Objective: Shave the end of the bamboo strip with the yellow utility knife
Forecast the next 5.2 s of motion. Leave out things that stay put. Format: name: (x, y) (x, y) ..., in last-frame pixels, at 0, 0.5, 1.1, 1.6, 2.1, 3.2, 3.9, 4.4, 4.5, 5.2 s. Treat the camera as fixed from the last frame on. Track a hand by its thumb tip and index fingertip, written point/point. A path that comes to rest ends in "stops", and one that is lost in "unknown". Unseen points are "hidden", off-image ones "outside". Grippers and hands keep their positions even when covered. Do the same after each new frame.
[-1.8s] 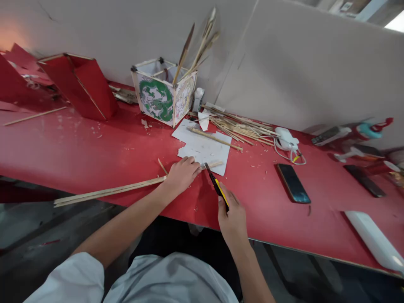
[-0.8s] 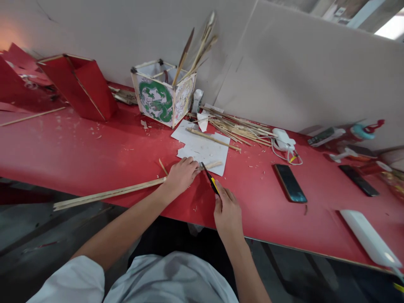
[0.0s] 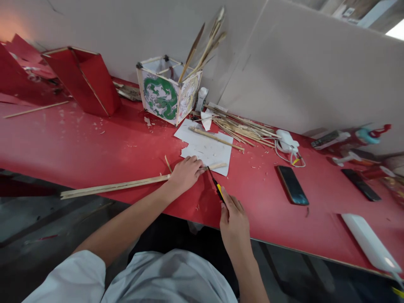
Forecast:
yellow and black utility knife: (218, 189) (218, 192) (219, 186) (222, 179) (221, 178) (217, 180) (214, 177) stops
left hand: (201, 170)/(201, 169) (202, 170)/(201, 169) (202, 168)/(200, 170) (202, 162)/(203, 162) (199, 163)/(202, 162) (192, 165)/(202, 161) stops
right hand: (225, 205)/(220, 186) (223, 203)/(218, 184) (221, 193)/(219, 178) (224, 184)/(221, 171) (224, 185)/(221, 172) (220, 187)/(217, 174) stops

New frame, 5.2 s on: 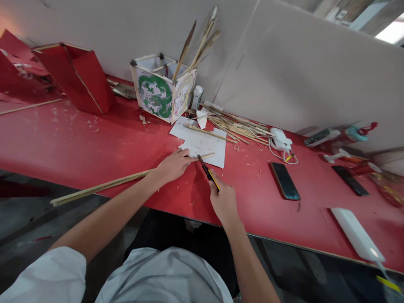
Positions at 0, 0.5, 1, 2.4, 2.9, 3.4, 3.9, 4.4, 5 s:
yellow and black utility knife: (209, 174) (206, 172) (205, 172) (204, 168) (202, 164) (203, 164) (207, 168) (201, 164) (201, 162)
right hand: (212, 181)/(211, 169) (210, 181)/(210, 168) (209, 183)/(209, 169) (209, 178)/(208, 164) (206, 173)/(204, 157) (204, 169)/(204, 157) (210, 175)/(207, 158) (206, 178)/(203, 160) (205, 176)/(203, 160)

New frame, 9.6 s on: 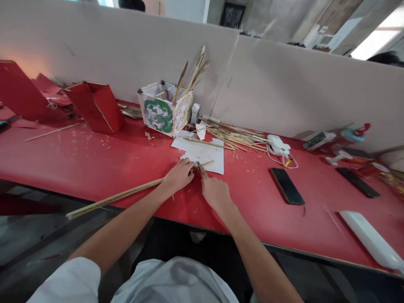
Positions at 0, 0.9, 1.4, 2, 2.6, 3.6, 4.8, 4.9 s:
yellow and black utility knife: (201, 170) (203, 174) (202, 175) (201, 172) (204, 175) (202, 175) (212, 185) (216, 186)
right hand: (205, 180)/(203, 168) (205, 184)/(205, 170) (207, 186)/(205, 172) (205, 183)/(204, 169) (208, 185)/(207, 168) (206, 184)/(206, 167) (212, 189)/(212, 173) (216, 188)/(217, 173)

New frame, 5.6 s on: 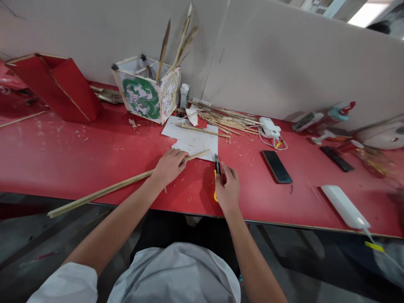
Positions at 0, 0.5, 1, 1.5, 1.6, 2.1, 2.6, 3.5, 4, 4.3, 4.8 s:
long split bamboo strip: (133, 180) (140, 174) (153, 158) (161, 153) (162, 153) (168, 152) (168, 154) (165, 155) (151, 160) (142, 164) (131, 166)
left hand: (184, 161)/(187, 158) (186, 157)/(189, 152) (193, 148)/(200, 146) (192, 150)/(201, 145) (191, 151)/(201, 145) (191, 153)/(202, 147) (190, 153)/(202, 149) (191, 155)/(198, 152) (187, 153)/(195, 149) (187, 154)/(194, 150) (184, 151)/(192, 149)
right hand: (219, 174)/(221, 162) (212, 144)/(209, 139) (214, 137)/(214, 134) (217, 136)/(216, 135) (216, 136)/(213, 135) (207, 141)/(205, 142) (206, 141)/(206, 144) (205, 143)/(204, 145) (222, 136)/(220, 136) (223, 173)/(226, 165) (218, 185)/(219, 170)

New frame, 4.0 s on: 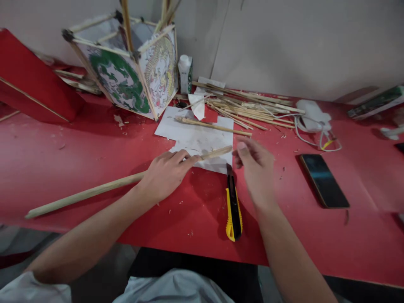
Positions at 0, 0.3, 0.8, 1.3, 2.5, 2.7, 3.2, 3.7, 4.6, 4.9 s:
yellow and black utility knife: (233, 206) (233, 206) (229, 202) (236, 206) (247, 205) (255, 190) (270, 189) (272, 177) (249, 186) (234, 182)
long split bamboo strip: (134, 178) (122, 184) (111, 185) (114, 186) (118, 189) (119, 188) (130, 189) (143, 187) (146, 183) (147, 183)
left hand: (186, 164)/(198, 158) (185, 165)/(197, 158) (181, 163)/(193, 159) (191, 171)/(200, 164) (192, 170)/(196, 169) (192, 169)/(194, 169) (197, 168)/(200, 167) (209, 162)/(214, 159) (209, 164)/(208, 165) (211, 166)/(212, 166)
right hand: (240, 142)/(236, 138) (240, 203)/(245, 186) (230, 213)/(233, 193) (240, 216)/(243, 197) (250, 216)/(255, 199) (257, 202)/(262, 180) (272, 198)/(267, 177) (272, 187)/(272, 159) (251, 199)/(246, 176) (243, 196)/(234, 176)

